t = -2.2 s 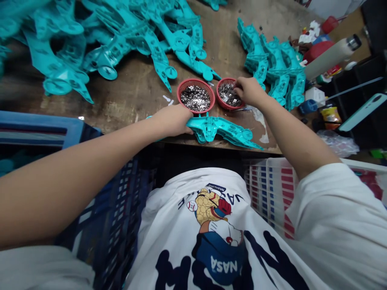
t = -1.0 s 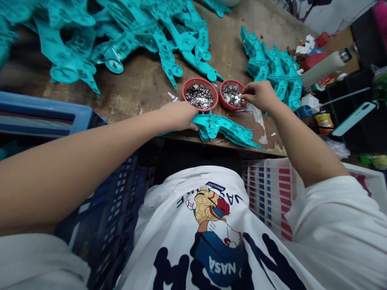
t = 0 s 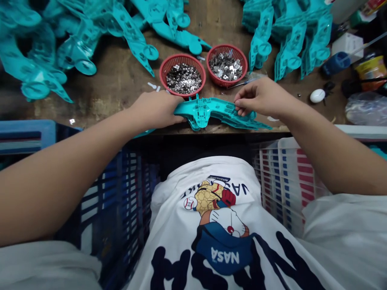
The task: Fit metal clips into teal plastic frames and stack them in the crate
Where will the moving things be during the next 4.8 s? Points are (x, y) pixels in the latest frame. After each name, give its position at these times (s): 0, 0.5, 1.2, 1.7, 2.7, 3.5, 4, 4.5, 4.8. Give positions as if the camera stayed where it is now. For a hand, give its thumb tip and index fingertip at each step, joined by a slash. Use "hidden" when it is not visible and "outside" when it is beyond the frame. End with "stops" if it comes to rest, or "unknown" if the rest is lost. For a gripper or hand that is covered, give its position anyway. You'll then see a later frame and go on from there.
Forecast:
teal plastic frame: (199, 111) (199, 111) (203, 115) (202, 115) (211, 116) (218, 113) stops
thin metal tool: (241, 84) (241, 84) (241, 84) (241, 84) hidden (240, 84) (243, 94) (234, 106) (231, 107)
small metal clip: hidden hidden hidden (237, 67) (219, 101) hidden hidden hidden hidden
left hand: (185, 117)/(180, 108) (183, 119)/(180, 110) (186, 120)/(186, 109) (184, 120)/(184, 107) (209, 130)/(222, 105) (208, 129)/(225, 105) (209, 128)/(223, 102) (206, 129)/(228, 99) (205, 129)/(225, 100)
right hand: (224, 110)/(234, 104) (228, 110)/(229, 109) (222, 86)/(228, 82) (233, 70)/(233, 70) (219, 106)/(217, 110) (237, 87)/(232, 87) (254, 98)/(250, 95) (235, 112)/(229, 116) (235, 113)/(231, 117)

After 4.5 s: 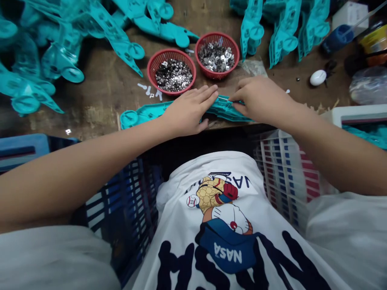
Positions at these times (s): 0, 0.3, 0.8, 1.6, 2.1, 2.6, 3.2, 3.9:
teal plastic frame: (209, 110) (211, 108) (210, 108) (211, 107) (212, 106) (190, 106) (192, 104) (189, 107)
thin metal tool: (229, 99) (226, 100) (246, 55) (243, 83) (253, 74) stops
left hand: (203, 126)/(222, 93) (201, 126)/(219, 93) (201, 121)/(219, 95) (202, 120)/(217, 96) (201, 121)/(216, 98) (178, 110)/(170, 87) (165, 122)/(163, 101) (172, 124)/(164, 109)
right hand: (231, 105)/(225, 109) (230, 106)/(227, 111) (221, 79)/(216, 78) (241, 88)/(236, 84) (226, 114)/(221, 107) (226, 116)/(217, 94) (223, 111)/(220, 90) (219, 118)/(218, 94)

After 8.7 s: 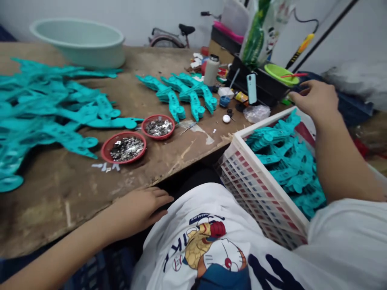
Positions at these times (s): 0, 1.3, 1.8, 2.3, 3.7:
stack of teal plastic frames: (164, 93) (164, 91) (226, 120) (302, 156) (280, 155)
left hand: (165, 207)/(174, 205) (164, 204)/(166, 200) (159, 211)/(170, 207) (165, 220)/(174, 216) (157, 225)/(170, 212)
right hand: (290, 93)/(294, 86) (169, 105)/(163, 93) unknown

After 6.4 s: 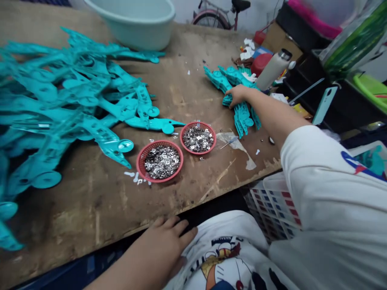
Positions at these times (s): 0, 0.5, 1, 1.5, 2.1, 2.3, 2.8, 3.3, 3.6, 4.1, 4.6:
stack of teal plastic frames: (235, 98) (237, 71) outside (345, 209) (336, 207) (336, 205) (348, 207) (345, 210) (336, 207) (340, 207) (335, 206)
left hand: (181, 258)/(198, 234) (189, 234)/(201, 219) (203, 274)/(212, 262) (202, 276)/(208, 266) (198, 271)/(203, 257) (198, 269)/(202, 254) (195, 267)/(201, 254) (194, 264)/(200, 253) (191, 261)/(198, 247) stops
right hand: (228, 110)/(224, 97) (231, 91)/(226, 74) outside (346, 207)/(364, 197) (332, 203)/(343, 194) (332, 199)/(347, 193) (341, 199)/(362, 195) (337, 202)/(357, 198) (328, 202)/(349, 194) (328, 198)/(352, 194) (323, 197)/(348, 191)

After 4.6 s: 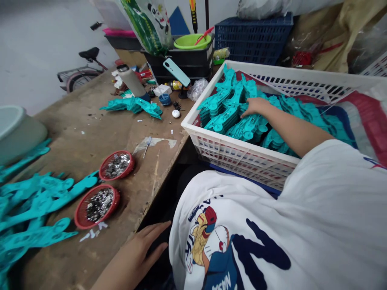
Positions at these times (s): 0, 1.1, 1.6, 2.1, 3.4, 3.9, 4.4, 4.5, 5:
right hand: (238, 118)/(245, 102) (241, 115)/(245, 102) (236, 112)/(246, 99) (236, 108)/(248, 96) (244, 111)/(248, 101) (245, 105)/(253, 97) (237, 107)/(245, 95) (239, 106)/(248, 93) (245, 129)/(232, 123)

